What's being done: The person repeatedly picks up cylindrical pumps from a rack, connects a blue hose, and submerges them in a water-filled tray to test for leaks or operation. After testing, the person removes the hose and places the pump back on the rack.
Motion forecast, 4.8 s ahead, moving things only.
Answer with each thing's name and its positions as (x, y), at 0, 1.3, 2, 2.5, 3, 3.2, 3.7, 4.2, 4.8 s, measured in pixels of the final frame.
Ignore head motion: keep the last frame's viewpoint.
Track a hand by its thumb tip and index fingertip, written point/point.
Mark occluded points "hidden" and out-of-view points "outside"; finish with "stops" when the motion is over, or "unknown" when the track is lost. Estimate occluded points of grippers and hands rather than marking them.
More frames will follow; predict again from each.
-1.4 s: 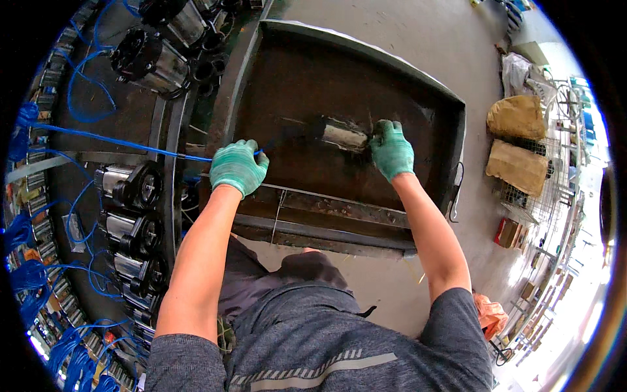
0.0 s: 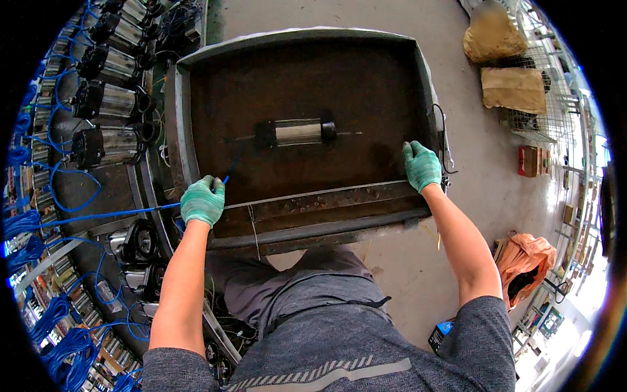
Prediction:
left hand: (217, 178)/(213, 184) (217, 178)/(212, 185) (217, 179)/(213, 185) (217, 179)/(212, 183) (218, 174)/(211, 177) (209, 178)/(204, 180) (213, 174)/(205, 172) (213, 175)/(204, 174) (216, 176)/(210, 177)
right hand: (406, 144)/(410, 150) (406, 143)/(410, 151) (406, 144)/(411, 150) (405, 144)/(409, 149) (354, 197)/(355, 193) (343, 349)/(336, 347) (340, 373)/(328, 371) (320, 371)/(304, 368) (370, 187)/(378, 188)

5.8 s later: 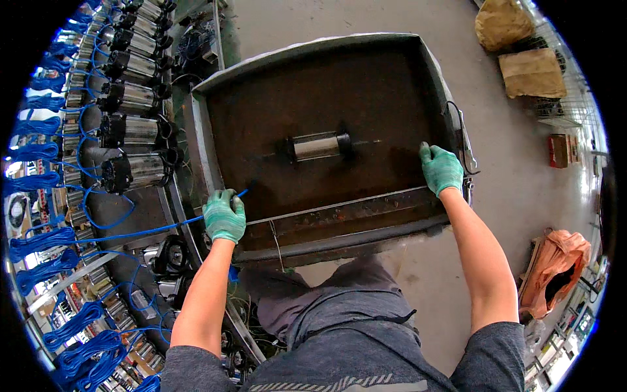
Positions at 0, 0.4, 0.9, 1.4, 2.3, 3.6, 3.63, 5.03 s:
steel and black pump with blue cable: (315, 147) (314, 146) (334, 148) (325, 156) (317, 162) (307, 196) (306, 198) (320, 231)
left hand: (236, 199)/(232, 193) (274, 178)/(268, 166) (342, 137)/(333, 136) (320, 157)/(311, 159) (308, 168)/(298, 169) (290, 205)/(264, 214) (293, 208)/(266, 216) (235, 249)/(240, 249)
right hand: (424, 144)/(429, 158) (421, 146)/(424, 159) (419, 145)/(419, 158) (419, 146)/(418, 157) (419, 146)/(419, 158) (363, 202)/(360, 175) (353, 207)/(351, 182) (388, 228)/(383, 222)

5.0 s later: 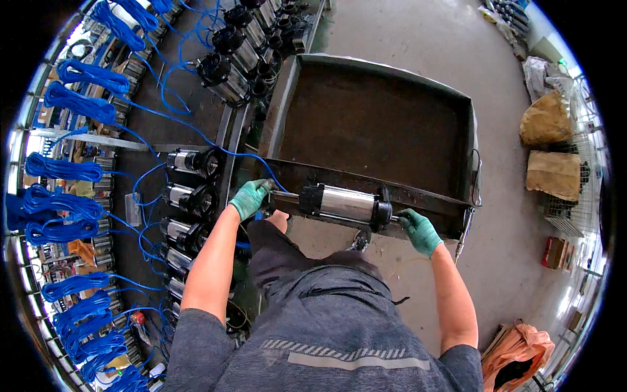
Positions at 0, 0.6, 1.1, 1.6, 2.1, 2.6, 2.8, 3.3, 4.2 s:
steel and black pump with blue cable: (346, 204) (349, 204) (350, 204) (348, 205) (355, 204) (358, 205) (359, 206) (358, 206) (348, 204)
metal socket wrench: (283, 196) (287, 196) (285, 195) (286, 195) (290, 192) (290, 193) (288, 194) (261, 185) hidden
black-handled shaft tool: (400, 220) (403, 222) (403, 222) (402, 223) (407, 222) (411, 223) (412, 223) (411, 224) (408, 226)
left hand: (272, 182)/(273, 189) (276, 194)/(278, 183) (281, 194)/(280, 187) (278, 182)/(280, 186) (281, 177)/(280, 190) (282, 181)/(282, 188) (276, 182)/(280, 178) (249, 176)/(251, 182) (254, 163)/(258, 165)
right hand: (401, 221)/(398, 217) (403, 218)/(401, 224) (405, 226)/(408, 226) (406, 219)/(403, 213) (409, 219)/(405, 204) (407, 225)/(406, 223) (404, 228)/(404, 224) (403, 229)/(403, 225) (407, 223)/(403, 208)

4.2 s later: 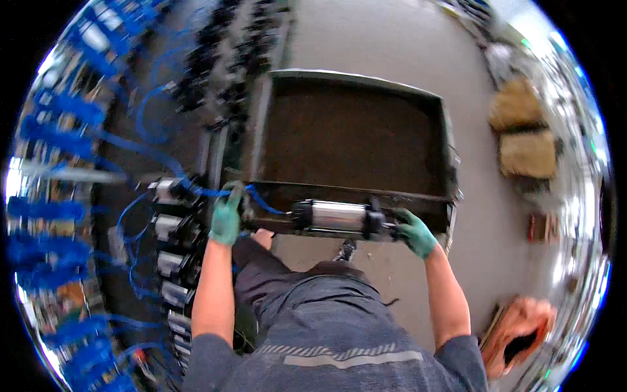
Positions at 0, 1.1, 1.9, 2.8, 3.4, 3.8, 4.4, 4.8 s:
steel and black pump with blue cable: (338, 217) (397, 226) (433, 231) (436, 238) (356, 218) (354, 220) (399, 220) (396, 220)
black-handled shaft tool: (397, 228) (441, 224) hidden hidden hidden hidden hidden hidden
left hand: (240, 187)/(243, 189) (201, 242)/(229, 259) (282, 251)/(307, 259) (297, 264)/(320, 266) (176, 210)/(194, 206) (191, 222)/(216, 223) (258, 210)/(291, 218) (254, 216)/(284, 222)
right hand: (396, 226)/(389, 212) (447, 222)/(447, 218) (412, 256)/(411, 251) (404, 265)/(401, 262) (391, 219)/(397, 207) (382, 217)/(388, 207) (409, 218)/(409, 211) (409, 216)/(410, 209)

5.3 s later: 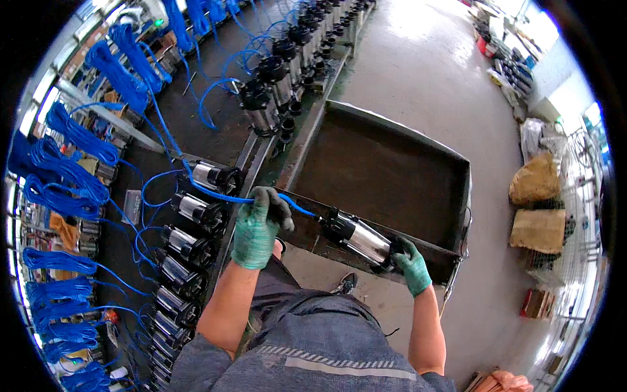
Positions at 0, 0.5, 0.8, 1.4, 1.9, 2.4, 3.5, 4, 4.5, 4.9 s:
steel and black pump with blue cable: (364, 240) (269, 163) (227, 140) stops
metal water tank cart: (377, 196) (377, 196) (377, 196) (377, 196) (374, 196) (376, 202) (386, 144) (391, 127) stops
left hand: (256, 187)/(271, 198) (189, 119)/(202, 124) (182, 109)/(190, 113) (200, 146)/(205, 146) (333, 194)/(326, 191) (326, 189)/(318, 194) (355, 119)/(345, 126) (363, 98)/(353, 103) (364, 90)/(353, 94) (363, 90)/(351, 93)
right hand: (396, 257)/(397, 240) (307, 165)/(316, 162) (243, 129)/(254, 131) (328, 161)/(328, 160) (431, 229)/(431, 230) (429, 227)/(428, 236) (446, 151)/(447, 158) (450, 129)/(452, 136) (448, 121)/(450, 129) (447, 121)/(447, 131)

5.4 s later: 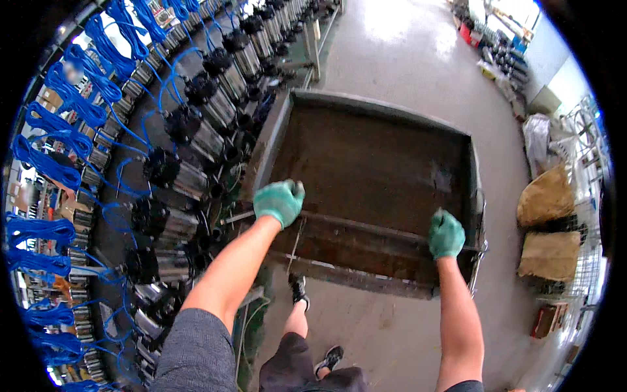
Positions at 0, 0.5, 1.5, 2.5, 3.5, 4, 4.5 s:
steel and black pump with blue cable: (162, 264) (162, 264) (163, 261) (338, 255) (328, 247) stops
black-handled shaft tool: hidden hidden hidden hidden hidden (458, 277) (404, 282)
left hand: (301, 185)/(292, 192) (310, 196)/(303, 205) (120, 249)/(137, 246) (259, 222)/(271, 236) (297, 257)/(279, 234) stops
right hand: (438, 212)/(439, 220) (442, 223)/(445, 229) (443, 206)/(446, 208) (381, 260)/(383, 247) (446, 297)/(457, 295) (453, 276)/(456, 276) (406, 280)/(402, 273)

